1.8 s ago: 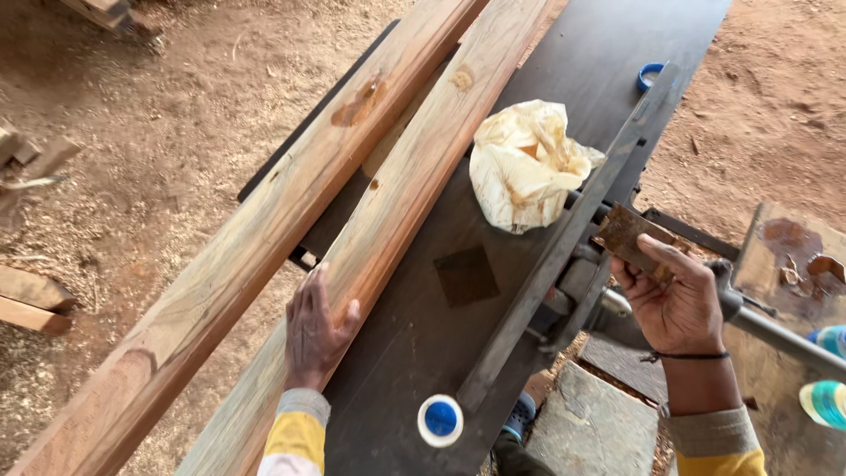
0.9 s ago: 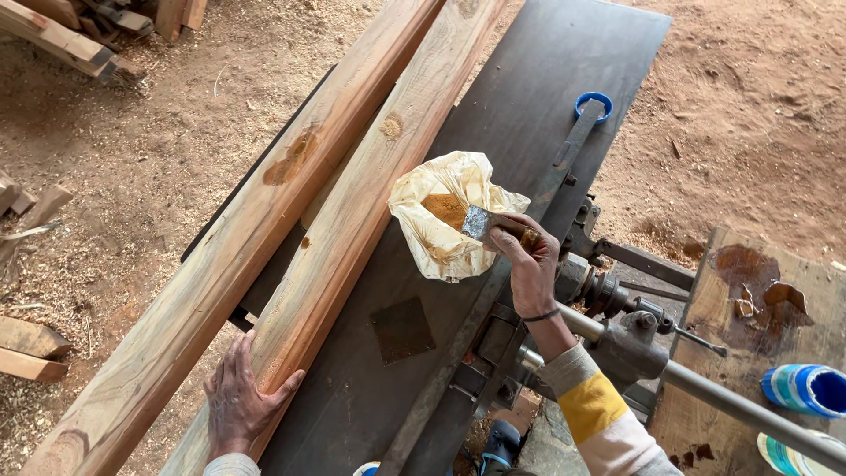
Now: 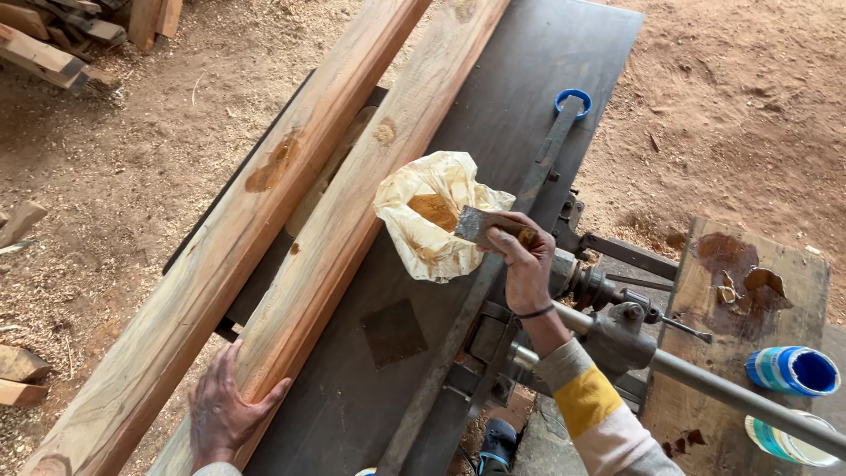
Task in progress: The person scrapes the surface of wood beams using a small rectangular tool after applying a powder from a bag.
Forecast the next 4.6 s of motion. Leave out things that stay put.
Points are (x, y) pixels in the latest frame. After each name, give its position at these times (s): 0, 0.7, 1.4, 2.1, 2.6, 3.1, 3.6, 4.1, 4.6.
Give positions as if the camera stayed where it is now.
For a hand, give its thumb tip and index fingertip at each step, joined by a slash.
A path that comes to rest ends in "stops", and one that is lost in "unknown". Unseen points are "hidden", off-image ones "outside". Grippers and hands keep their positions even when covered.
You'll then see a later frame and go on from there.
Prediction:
small rectangular metal scraper: (492, 230) (494, 224) (504, 220) outside outside outside outside outside outside
left hand: (288, 386)/(236, 342) (282, 380)/(231, 337) (352, 228)/(328, 201) (363, 144)/(329, 142) stops
right hand: (495, 230)/(489, 216) (498, 227)/(498, 212) (511, 220)/(507, 202) outside outside outside outside outside outside

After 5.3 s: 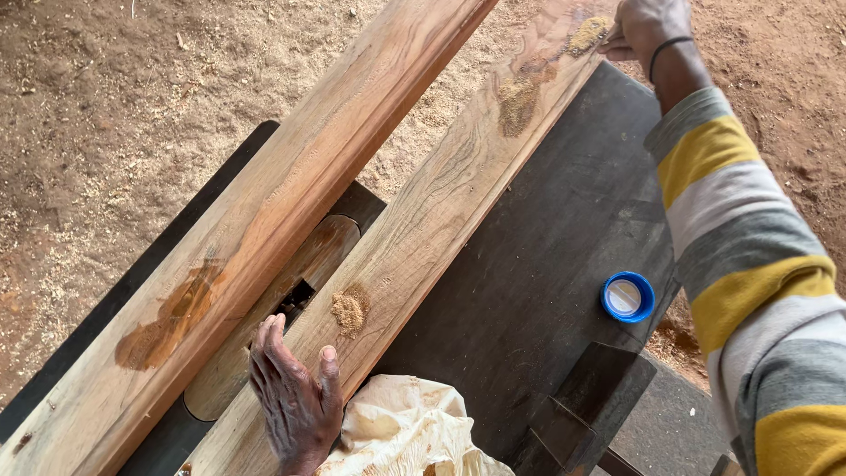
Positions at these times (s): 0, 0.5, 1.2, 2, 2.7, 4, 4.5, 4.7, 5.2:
small rectangular metal scraper: (613, 36) (617, 40) (623, 47) (662, 20) (643, 34) (468, 95) (470, 115) (463, 128) (461, 133)
right hand: outside/(610, 22) (604, 11)/(602, 20) (630, 53)/(624, 40) (659, 23)/(669, 24) (645, 34)/(652, 40) (478, 95)/(465, 58) (479, 96)/(476, 90) (470, 104)/(467, 100) (467, 110)/(464, 105)

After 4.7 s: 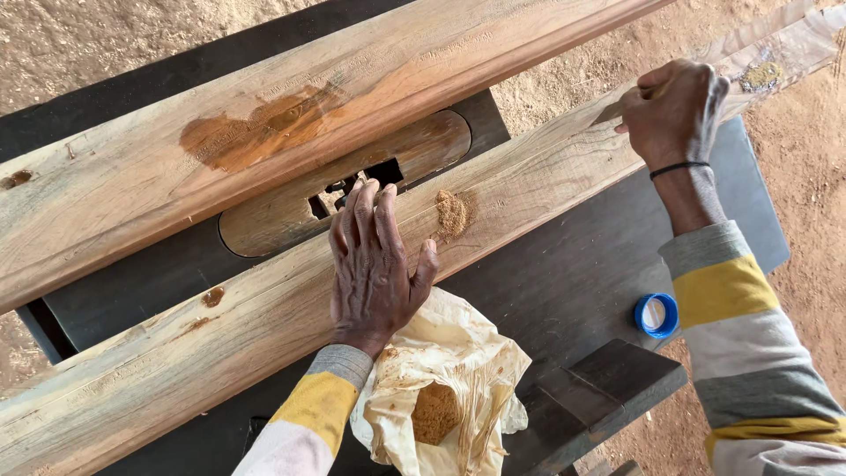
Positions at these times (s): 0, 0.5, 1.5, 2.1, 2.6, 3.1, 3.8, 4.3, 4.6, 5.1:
small rectangular metal scraper: (616, 108) (615, 113) (766, 157) (776, 125) (780, 110) (774, 105) (764, 113) (821, 120) (792, 120) (785, 123)
left hand: (429, 242)/(387, 187) (426, 244)/(382, 189) (444, 250)/(404, 194) (459, 247)/(422, 192) (459, 244)/(423, 190) (461, 246)/(426, 188) (453, 248)/(417, 190) stops
right hand: (642, 91)/(642, 86) (640, 95)/(640, 88) (780, 164)/(788, 168) (775, 127)/(783, 122) (771, 119)/(780, 116) (760, 121)/(767, 113) (762, 139)/(756, 130) (821, 127)/outside (800, 126)/(816, 113) (796, 128)/(810, 115)

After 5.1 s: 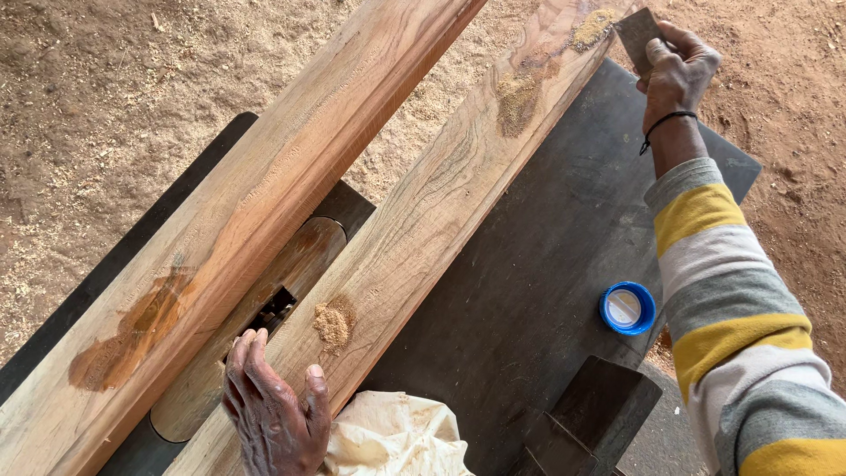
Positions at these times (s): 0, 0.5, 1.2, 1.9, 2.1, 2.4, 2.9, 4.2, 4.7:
small rectangular metal scraper: (644, 42) (647, 37) (648, 37) (637, 40) (642, 39) (641, 39) (641, 42) (647, 147) (603, 460)
left hand: (313, 365)/(260, 333) (312, 364)/(258, 331) (313, 364)/(259, 330) (312, 362)/(260, 330) (313, 361)/(260, 329) (314, 361)/(262, 330) (315, 362)/(261, 329) (290, 360)/(235, 327) outside
right hand: (655, 42)/(663, 21) (657, 40)/(664, 18) (662, 37)/(668, 17) (648, 42)/(655, 21) (653, 41)/(659, 19) (653, 42)/(659, 20) (653, 45)/(658, 24) (669, 188)/(671, 146) outside/(623, 465)

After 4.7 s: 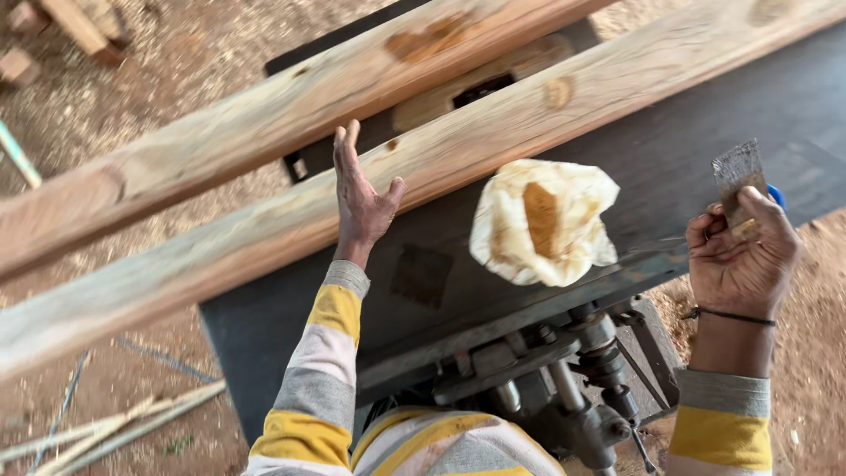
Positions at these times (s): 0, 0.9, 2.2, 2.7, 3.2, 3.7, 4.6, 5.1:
small rectangular metal scraper: (743, 185) (675, 301) (680, 173) (685, 163) (691, 155) (694, 153) (699, 152) (728, 103)
left hand: (395, 182)/(356, 129) (553, 134)/(557, 94) (554, 139)/(552, 82) (557, 139)/(558, 88) (561, 144)/(565, 92) (569, 140)/(571, 93) (560, 139)/(556, 87) (540, 148)/(537, 90)
right hand: (752, 191)/(752, 195) (680, 308)/(691, 291) (688, 174)/(700, 153) (692, 164)/(704, 143) (696, 157)/(710, 136) (699, 156)/(713, 135) (707, 154)/(719, 137) (747, 82)/(757, 30)

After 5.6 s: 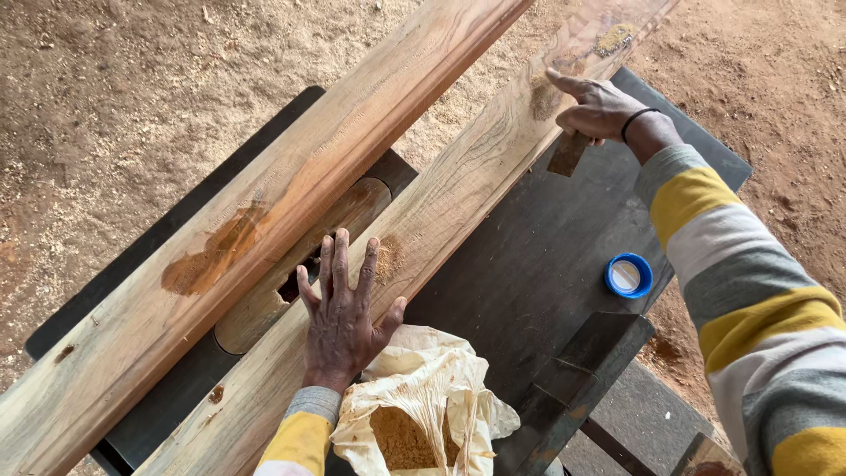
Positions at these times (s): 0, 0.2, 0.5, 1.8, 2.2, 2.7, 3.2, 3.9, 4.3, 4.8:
small rectangular metal scraper: (570, 151) (567, 152) (566, 150) (623, 30) (606, 32) (584, 38) (563, 64) (586, 62) (591, 48) (482, 117)
left hand: (404, 300)/(372, 241) (403, 298)/(373, 241) (403, 299)/(372, 241) (406, 292)/(369, 232) (407, 292)/(370, 234) (409, 291)/(366, 233) (407, 292)/(363, 232) (404, 294)/(363, 236) (406, 291)/(363, 234) (402, 290)/(355, 233)
right hand: (569, 127)/(551, 69) (565, 126)/(547, 67) (561, 127)/(541, 70) (648, 11)/(653, 4) (630, 34)/(623, 35) (592, 38)/(585, 44) (572, 65)/(575, 68) (584, 61)/(575, 51) (589, 47)/(587, 34) (494, 125)/(468, 120)

